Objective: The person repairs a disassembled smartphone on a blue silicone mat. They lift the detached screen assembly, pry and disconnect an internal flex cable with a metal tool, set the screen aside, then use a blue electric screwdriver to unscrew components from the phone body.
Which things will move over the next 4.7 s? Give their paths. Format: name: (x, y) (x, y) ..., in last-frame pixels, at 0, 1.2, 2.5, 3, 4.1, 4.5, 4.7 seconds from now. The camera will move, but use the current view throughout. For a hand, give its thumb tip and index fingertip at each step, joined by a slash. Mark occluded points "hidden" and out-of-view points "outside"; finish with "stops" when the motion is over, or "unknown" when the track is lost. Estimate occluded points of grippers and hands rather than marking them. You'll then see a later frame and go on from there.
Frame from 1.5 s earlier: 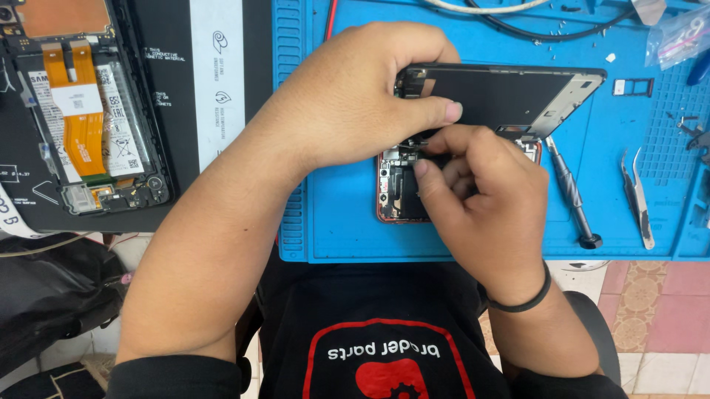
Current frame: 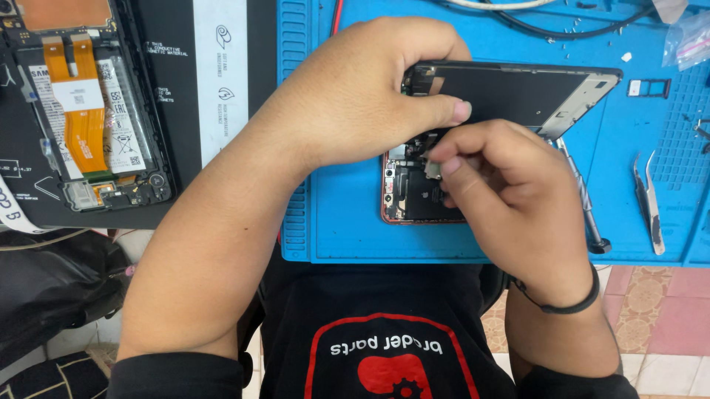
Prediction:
small silver metal bracket: (434, 170) (599, 190) stops
left hand: (462, 116)/(459, 84) (467, 117)/(472, 84) (464, 115)/(469, 89) (466, 124)/(457, 107) (466, 121)/(464, 96) stops
right hand: (446, 160)/(442, 155) (475, 222)/(487, 185) (482, 198)/(508, 165) (497, 194)/(502, 174) (503, 187)/(468, 161) stops

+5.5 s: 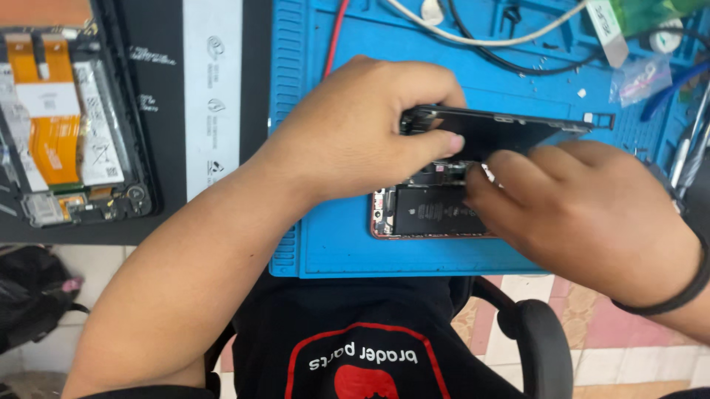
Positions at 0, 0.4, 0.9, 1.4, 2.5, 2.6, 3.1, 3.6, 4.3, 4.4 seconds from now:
black phone screen assembly: (496, 131) (498, 130) (499, 127) (494, 125) (437, 52) (360, 41) outside (226, 11) stops
left hand: (453, 147)/(451, 120) (458, 146)/(455, 118) (460, 146)/(456, 119) (449, 147)/(451, 118) (301, 175)/(243, 120) (295, 232)/(252, 191) (287, 263)/(264, 236) (347, 289)/(321, 220) (397, 243)/(359, 134) (396, 243)/(359, 135)
right hand: (488, 200)/(479, 178) (476, 206)/(462, 173) (466, 203)/(461, 175) (456, 199)/(463, 197) (497, 75)/(489, 44) (414, 56)/(408, 30) outside (510, 205)/(528, 161) (468, 235)/(518, 209) (464, 239)/(518, 212)

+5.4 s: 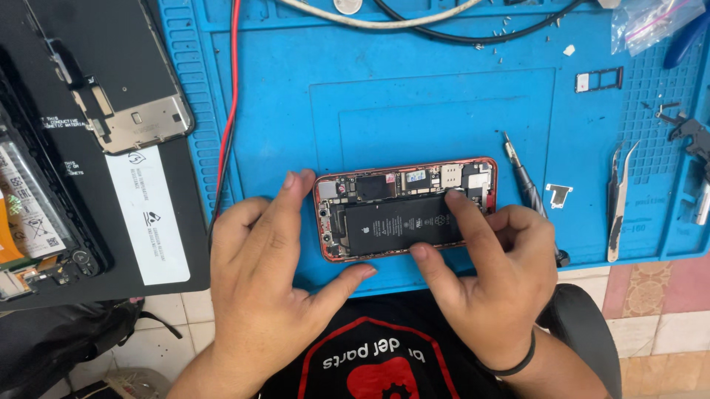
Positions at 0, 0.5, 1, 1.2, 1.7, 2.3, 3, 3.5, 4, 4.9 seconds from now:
open red phone body: (406, 209) (402, 207) (405, 205) (406, 206) (407, 206) (406, 210) (390, 233) (370, 244) (395, 231) (400, 225)
left hand: (367, 270)/(291, 171) (368, 271)/(299, 173) (369, 268)/(303, 177) (369, 268)/(304, 176) (367, 264)/(278, 167) (367, 263)/(276, 166) (366, 266)/(267, 169) (368, 269)/(270, 170) (360, 264)/(264, 172) (348, 260)/(284, 172)
right hand: (412, 245)/(458, 198) (412, 241)/(460, 195) (412, 243)/(452, 198) (412, 242)/(458, 197) (412, 242)/(464, 195) (407, 247)/(482, 190) (426, 257)/(480, 189) (436, 253)/(468, 170) (652, 236)/(666, 217) outside

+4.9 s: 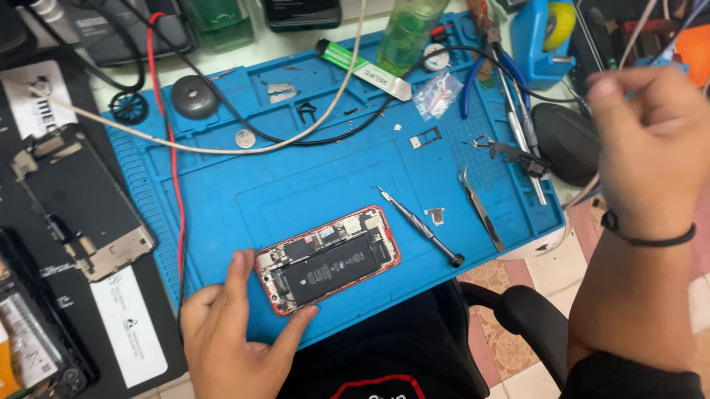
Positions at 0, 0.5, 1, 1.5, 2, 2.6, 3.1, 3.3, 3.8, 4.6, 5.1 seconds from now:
open red phone body: (327, 262) (332, 253) (325, 260) (332, 248) (330, 245) (334, 250) (337, 253) (334, 259) (328, 262) (339, 256) (337, 257)
left hand: (309, 312)/(236, 251) (317, 303)/(238, 243) (308, 308)/(230, 252) (323, 300)/(247, 238) (324, 296)/(245, 241) (321, 302)/(246, 244) (319, 306)/(242, 252) (319, 306)/(237, 252) (312, 310)/(232, 253) (324, 307)/(248, 248) (324, 306)/(251, 245)
right hand: (583, 99)/(589, 105) (369, 254)/(342, 196) (414, 247)/(396, 210) (372, 194)/(366, 190) (273, 311)/(262, 295) (286, 325)/(270, 279) (289, 319)/(272, 285) (302, 315)/(285, 290) (315, 311)/(302, 285) (295, 319)/(285, 270) (350, 360)/(339, 332)

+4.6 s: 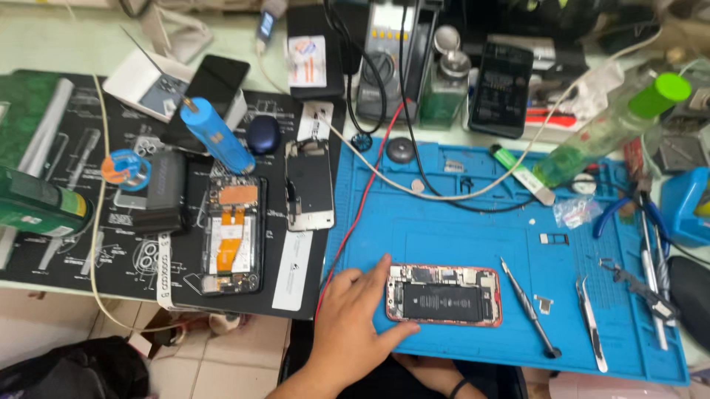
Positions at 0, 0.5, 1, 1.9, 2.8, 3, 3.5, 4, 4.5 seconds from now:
open red phone body: (444, 296) (443, 296) (401, 307) (437, 298) stops
blue electric rotary tool: (216, 135) (216, 135) (218, 123) outside outside outside (534, 365) (527, 347) (514, 286)
gray precision screwdriver: (528, 307) (528, 307) (528, 307) (528, 307) (528, 307) (528, 307) (528, 307) (517, 285) (461, 257)
left hand: (415, 330)/(384, 255) (415, 330)/(387, 254) (410, 327)/(391, 275) (407, 335)/(382, 261) outside/(474, 336) outside/(488, 346) outside/(490, 388) outside outside
right hand: (371, 338)/(380, 295) (411, 394)/(407, 367) (152, 144)/(195, 108) (580, 384)/(581, 338) outside outside (506, 350)/(544, 330) (517, 345)/(543, 319) (503, 300)/(504, 253)

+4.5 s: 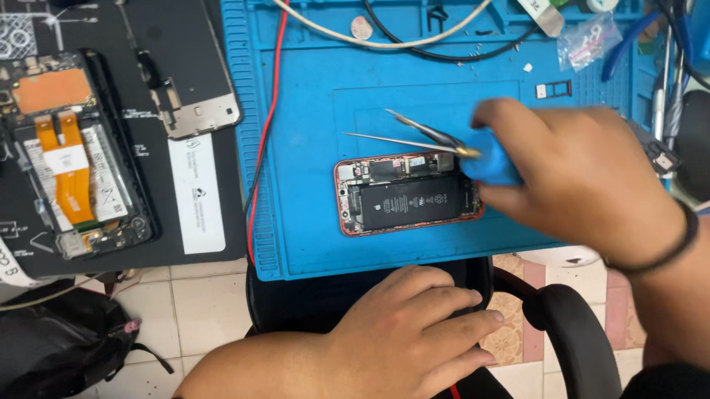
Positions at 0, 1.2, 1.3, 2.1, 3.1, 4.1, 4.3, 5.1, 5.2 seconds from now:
open red phone body: (408, 194) (410, 186) (410, 187) (407, 189) (406, 190) (455, 180) (440, 182) (426, 186) (425, 187)
blue electric rotary tool: (495, 157) (567, 303) (560, 303) (545, 310) (537, 303) (525, 296) stops
gray precision screwdriver: (435, 135) (388, 98) stops
left hand: (481, 366)/(488, 322) (506, 280)/(493, 200) (503, 287)/(497, 206) (491, 293)/(507, 218) (485, 300)/(504, 228) (437, 163)/(454, 141) (431, 189)/(440, 140) (423, 216)/(420, 153) (423, 218)/(420, 156)
right hand: (486, 180)/(491, 120) (548, 279)/(539, 242) (541, 280)/(535, 244) (526, 281)/(517, 250) (514, 275)/(509, 248) (502, 273)/(494, 239) (504, 275)/(496, 240) (504, 277)/(497, 245) (502, 276)/(496, 246)

